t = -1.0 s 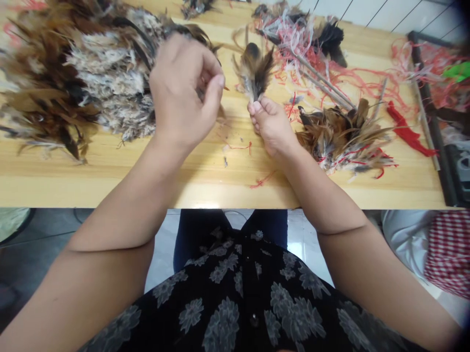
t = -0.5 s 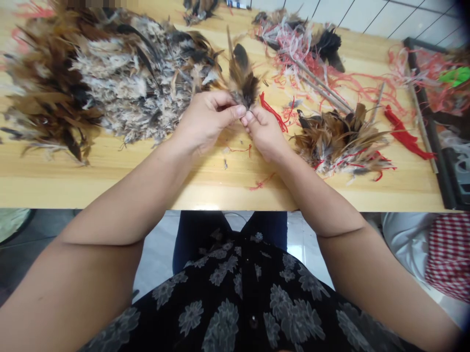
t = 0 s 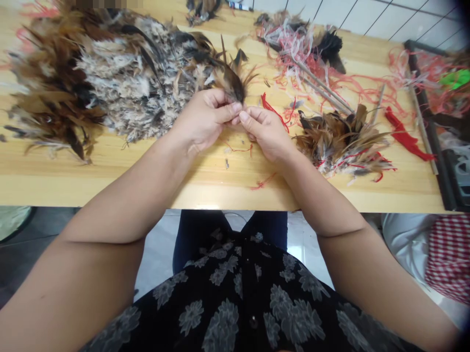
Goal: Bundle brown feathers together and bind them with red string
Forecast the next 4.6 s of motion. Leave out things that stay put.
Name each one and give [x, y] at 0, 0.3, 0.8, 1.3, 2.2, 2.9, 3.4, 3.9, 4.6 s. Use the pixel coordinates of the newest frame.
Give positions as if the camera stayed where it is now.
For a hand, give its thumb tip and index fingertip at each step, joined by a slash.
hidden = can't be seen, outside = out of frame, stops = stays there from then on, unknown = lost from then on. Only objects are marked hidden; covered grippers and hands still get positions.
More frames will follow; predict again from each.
bundle of brown feathers: [234, 83] [237, 85] [253, 70] [254, 71] [241, 85] [241, 86] [237, 83] [251, 77] [253, 75]
left hand: [255, 105]/[230, 110] [251, 105]/[235, 107] [181, 92]/[194, 71] unknown
right hand: [222, 105]/[237, 126] [226, 104]/[241, 125] [239, 84]/[251, 114] [239, 88]/[251, 114] [231, 100]/[237, 120] [227, 97]/[243, 126] [229, 107]/[241, 129] [239, 94]/[250, 117] [239, 91]/[249, 117]

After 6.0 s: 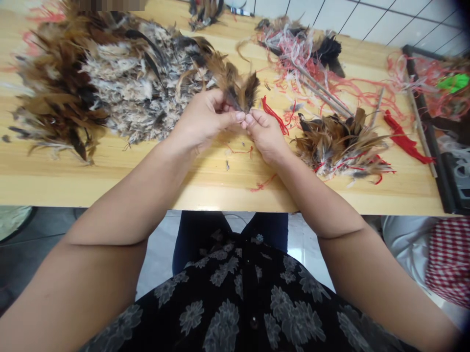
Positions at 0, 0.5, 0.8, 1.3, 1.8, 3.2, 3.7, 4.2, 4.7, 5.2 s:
bundle of brown feathers: [241, 92] [233, 89] [235, 93] [251, 76] [253, 78] [253, 82] [259, 78] [247, 86] [246, 86] [239, 90]
left hand: [260, 113]/[238, 116] [258, 108]/[238, 113] [258, 115]/[238, 115] [192, 89]/[194, 84] [208, 88]/[195, 92] [239, 114]/[231, 116] [228, 125]/[227, 125] [251, 91]/[235, 105] [257, 107]/[232, 111] [253, 112]/[236, 118]
right hand: [225, 105]/[243, 126] [215, 107]/[237, 129] [222, 108]/[237, 128] [242, 94]/[251, 118] [242, 97]/[247, 118] [239, 94]/[243, 119] [244, 90]/[247, 118] [228, 100]/[240, 121] [235, 97]/[244, 123] [224, 103]/[237, 127]

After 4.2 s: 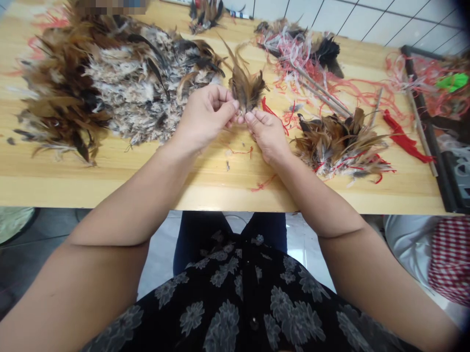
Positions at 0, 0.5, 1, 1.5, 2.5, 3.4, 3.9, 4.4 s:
bundle of brown feathers: [247, 88] [246, 88] [239, 92] [251, 81] [270, 68] [273, 62] [254, 78] [252, 85]
short piece of red string: [244, 153] [244, 153] [244, 153] [244, 153] [244, 153] [222, 136] [245, 110] [250, 115]
left hand: [251, 93]/[235, 106] [257, 108]/[232, 112] [252, 113]/[236, 119] unknown
right hand: [228, 101]/[240, 122] [235, 99]/[244, 124] [224, 104]/[237, 128] [236, 92]/[246, 121] [258, 91]/[263, 112] [258, 85]/[265, 110] [242, 100]/[256, 120] [244, 95]/[256, 118]

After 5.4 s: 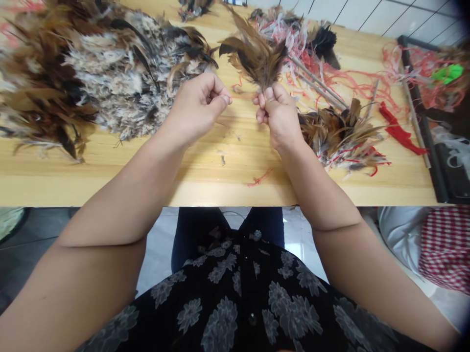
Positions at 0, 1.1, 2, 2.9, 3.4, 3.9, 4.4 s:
bundle of brown feathers: [261, 61] [242, 83] [243, 84] [232, 91] [242, 101] [224, 115] [249, 65]
left hand: [232, 90]/[225, 101] [233, 102]/[221, 108] [232, 112]/[228, 115] [238, 100]/[218, 103] [245, 115]/[239, 122] [232, 103]/[219, 106] unknown
right hand: [257, 85]/[263, 101] [239, 99]/[245, 114] [255, 101]/[259, 113] [232, 88]/[247, 114] [258, 106]/[249, 111] [235, 116]/[239, 128] [237, 106]/[251, 110]

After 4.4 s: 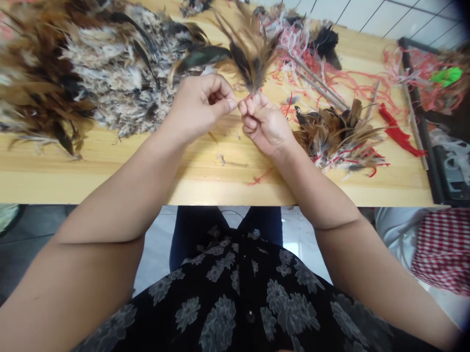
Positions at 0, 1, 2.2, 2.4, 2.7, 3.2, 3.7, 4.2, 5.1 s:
bundle of brown feathers: [251, 63] [245, 69] [239, 69] [239, 68] [241, 69] [243, 64] [241, 59] [242, 62] [245, 65]
right hand: [238, 105]/[252, 108] [228, 108]/[241, 114] [233, 109]/[242, 118] [221, 104]/[240, 117] [217, 106]/[236, 120] [217, 99]/[236, 120] [230, 102]/[240, 115] [231, 104]/[247, 111] [226, 107]/[238, 117]

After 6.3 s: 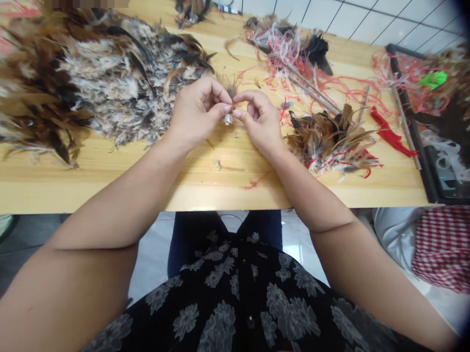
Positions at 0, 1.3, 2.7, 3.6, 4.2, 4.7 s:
bundle of brown feathers: [228, 92] [207, 70] [242, 93] [302, 60] [348, 122] [337, 127]
left hand: [243, 108]/[224, 103] [236, 86]/[216, 94] unknown
right hand: [228, 110]/[229, 106] [253, 113]/[247, 119] [217, 103]/[236, 104] [274, 90]/[279, 82] [335, 143]/[349, 146] [354, 121]/[385, 84]

